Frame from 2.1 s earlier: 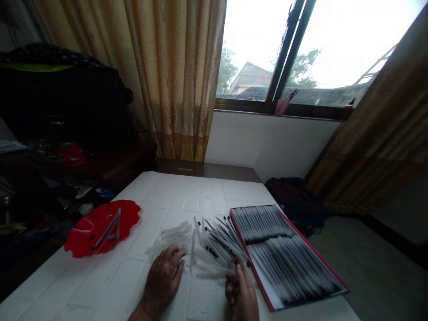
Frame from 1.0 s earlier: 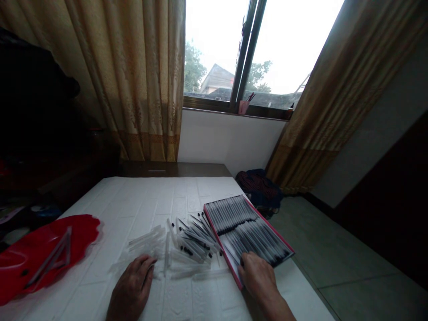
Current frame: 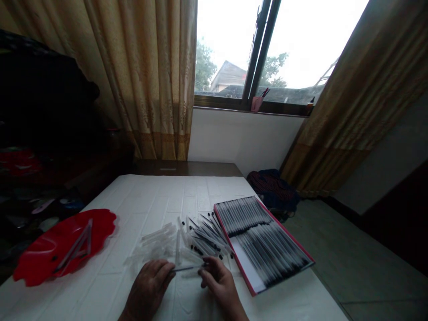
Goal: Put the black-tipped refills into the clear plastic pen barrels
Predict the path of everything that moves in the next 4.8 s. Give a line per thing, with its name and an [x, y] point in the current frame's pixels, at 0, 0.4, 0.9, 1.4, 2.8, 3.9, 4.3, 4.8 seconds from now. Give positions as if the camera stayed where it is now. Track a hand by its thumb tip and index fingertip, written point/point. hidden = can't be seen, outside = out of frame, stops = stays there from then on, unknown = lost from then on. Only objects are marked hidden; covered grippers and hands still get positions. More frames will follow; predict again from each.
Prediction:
clear plastic pen barrel: [185, 267] [186, 270] [185, 272] [187, 269] [186, 268] [178, 262] [179, 263] [177, 260]
left hand: [173, 275]/[175, 268] [173, 275]/[175, 269] [173, 279]/[175, 270] [173, 276]/[174, 271] [173, 278]/[174, 268] [165, 271]/[169, 266] [166, 272]/[169, 267] [161, 265]/[164, 261]
right hand: [201, 269]/[201, 262] [206, 262]/[203, 271] [207, 265]/[204, 264] [209, 263]/[206, 263] [210, 263]/[207, 261] [211, 263]/[210, 257] [211, 261]/[209, 255] [223, 258]/[221, 259]

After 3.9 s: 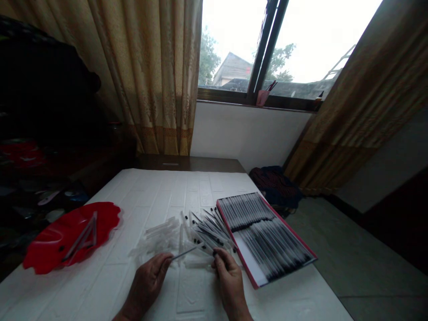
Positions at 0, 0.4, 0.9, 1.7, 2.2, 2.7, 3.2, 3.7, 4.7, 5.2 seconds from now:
clear plastic pen barrel: [183, 254] [184, 255] [181, 253] [179, 250] [190, 265] [224, 241] [199, 250] hidden hidden hidden
clear plastic pen barrel: hidden hidden hidden hidden hidden hidden hidden hidden [255, 247] [224, 253]
thin black pen refill: hidden hidden [206, 253] [215, 239] hidden hidden hidden hidden hidden hidden
left hand: [170, 263]/[174, 258] [171, 263]/[174, 259] [166, 257]/[168, 253] [165, 256]/[166, 249] [176, 278]/[179, 265] [144, 265]/[144, 277] [158, 259]/[161, 246] [158, 262]/[160, 248] [202, 245]/[211, 245] [201, 231]/[211, 228]
right hand: [215, 256]/[213, 250] [214, 255]/[212, 248] [226, 252]/[224, 252] [227, 250]/[224, 249] [208, 255]/[202, 259] [232, 243]/[228, 246] [207, 254]/[204, 252] [231, 255]/[224, 252] [262, 257]/[260, 261] [234, 266]/[231, 268]

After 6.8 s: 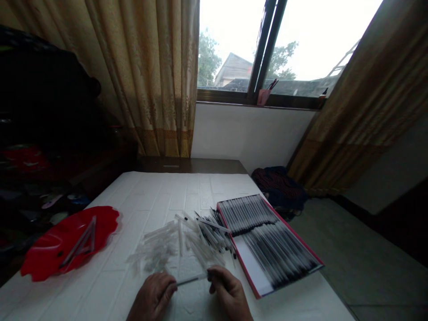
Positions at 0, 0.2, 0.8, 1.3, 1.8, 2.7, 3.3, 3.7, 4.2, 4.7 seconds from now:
clear plastic pen barrel: [189, 280] [190, 278] [192, 279] [191, 281] [191, 281] [192, 282] [188, 276] [185, 272] [187, 276] [167, 268]
left hand: [176, 289]/[176, 285] [175, 286]/[176, 286] [176, 288]/[176, 288] [175, 286]/[175, 290] [175, 287]/[176, 291] [176, 292]/[176, 275] [171, 285]/[174, 281] [169, 282]/[172, 277] [172, 285]/[173, 281] [152, 272]/[150, 267]
right hand: [212, 277]/[208, 273] [215, 274]/[210, 266] [213, 272]/[208, 268] [212, 278]/[209, 274] [212, 275]/[209, 272] [216, 270]/[214, 268] [220, 267]/[220, 263] [222, 263]/[221, 259] [215, 267]/[215, 269] [228, 268]/[228, 270]

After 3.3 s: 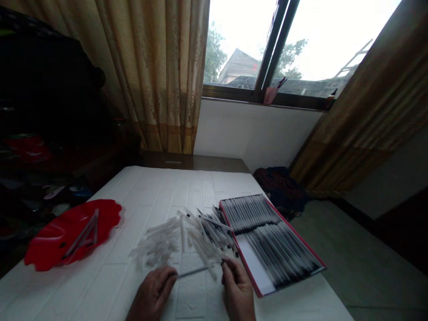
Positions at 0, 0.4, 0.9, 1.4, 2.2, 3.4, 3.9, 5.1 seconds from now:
clear plastic pen barrel: [191, 272] [188, 268] [190, 273] [170, 263] [170, 256] [204, 245] [188, 245] hidden
thin black pen refill: hidden hidden hidden [208, 264] [194, 249] stops
left hand: [174, 281]/[177, 276] [172, 278]/[174, 273] [175, 281]/[176, 276] [156, 267]/[153, 262] [154, 267]/[152, 263] [169, 266]/[173, 266] [157, 262]/[159, 251] [155, 265]/[158, 254]
right hand: [223, 265]/[223, 261] [225, 261]/[223, 257] [219, 264]/[217, 267] [232, 266]/[230, 268] [209, 264]/[207, 262] [219, 252]/[219, 249] [189, 252]/[188, 250] [269, 267]/[267, 270]

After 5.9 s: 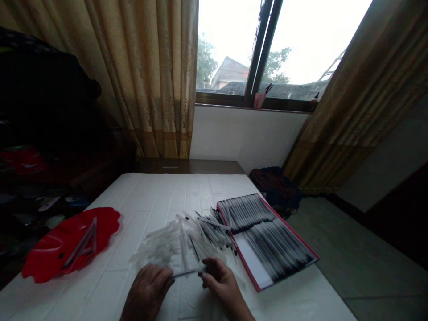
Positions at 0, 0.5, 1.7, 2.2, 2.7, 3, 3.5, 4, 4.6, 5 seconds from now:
clear plastic pen barrel: [187, 273] [187, 272] [187, 271] [187, 271] [187, 270] [187, 271] [177, 262] [179, 262] [162, 252] [168, 255]
thin black pen refill: hidden hidden hidden hidden hidden hidden hidden [186, 258] [215, 239] [200, 250]
left hand: [171, 281]/[173, 275] [171, 280]/[172, 275] [171, 282]/[171, 272] [169, 281]/[170, 273] [170, 281]/[172, 273] [170, 282]/[172, 272] [162, 275]/[163, 272] [163, 276]/[164, 271] [148, 263]/[147, 258] [156, 266]/[154, 260]
right hand: [200, 273]/[201, 265] [207, 262]/[204, 270] [211, 262]/[206, 263] [211, 261]/[208, 262] [211, 261]/[207, 262] [211, 261]/[208, 262] [203, 264]/[202, 263] [201, 250]/[199, 248] [227, 245]/[229, 248] [209, 256]/[211, 252]

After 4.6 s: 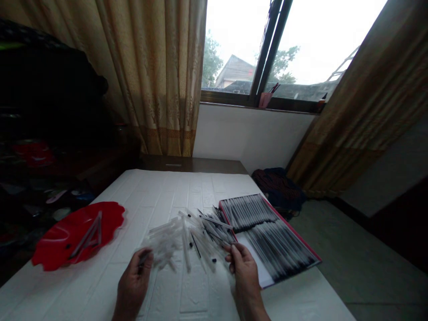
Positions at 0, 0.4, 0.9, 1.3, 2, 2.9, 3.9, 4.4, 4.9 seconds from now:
clear plastic pen barrel: [165, 247] [172, 250] [185, 262] [187, 266] [199, 249] hidden hidden hidden hidden
clear plastic pen barrel: hidden hidden hidden hidden hidden [254, 243] [230, 250] [195, 271] [191, 271]
thin black pen refill: [217, 237] [202, 247] hidden hidden hidden hidden hidden hidden hidden
left hand: [152, 256]/[151, 252] [160, 260]/[158, 255] [171, 272]/[172, 262] [173, 272]/[175, 269] [160, 260]/[162, 249] [157, 262]/[159, 249] [158, 251]/[160, 236] [179, 282]/[180, 274] [177, 281]/[179, 271]
right hand: [230, 244]/[231, 246] [212, 253]/[213, 249] [205, 252]/[200, 256] [206, 258]/[202, 259] [205, 255]/[202, 255] [259, 253]/[254, 251] [239, 264]/[238, 268] [209, 275]/[208, 264] [207, 261]/[203, 273]

